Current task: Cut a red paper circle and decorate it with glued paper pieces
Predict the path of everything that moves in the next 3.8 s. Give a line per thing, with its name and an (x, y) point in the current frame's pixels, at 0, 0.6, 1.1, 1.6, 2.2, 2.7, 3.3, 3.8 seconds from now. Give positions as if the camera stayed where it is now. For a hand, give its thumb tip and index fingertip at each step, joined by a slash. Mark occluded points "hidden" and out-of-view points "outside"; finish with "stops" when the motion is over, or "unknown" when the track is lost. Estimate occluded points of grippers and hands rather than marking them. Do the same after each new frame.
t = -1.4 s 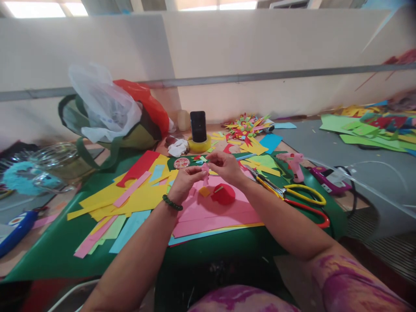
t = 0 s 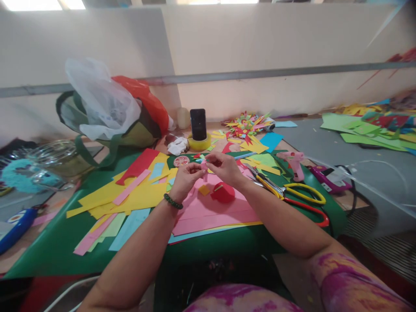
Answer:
small pink paper piece: (203, 166) (199, 162) (198, 162) (203, 174) (206, 178) (206, 179) (208, 181) (216, 186)
left hand: (211, 170)/(205, 171) (206, 166)/(197, 166) (205, 166)/(198, 163) unknown
right hand: (206, 163)/(203, 160) (201, 175)/(204, 165) (202, 174)/(202, 166) (207, 182)/(201, 173) (212, 188)/(200, 178) (213, 180)/(200, 168) (229, 168)/(223, 157) (281, 187)/(289, 194)

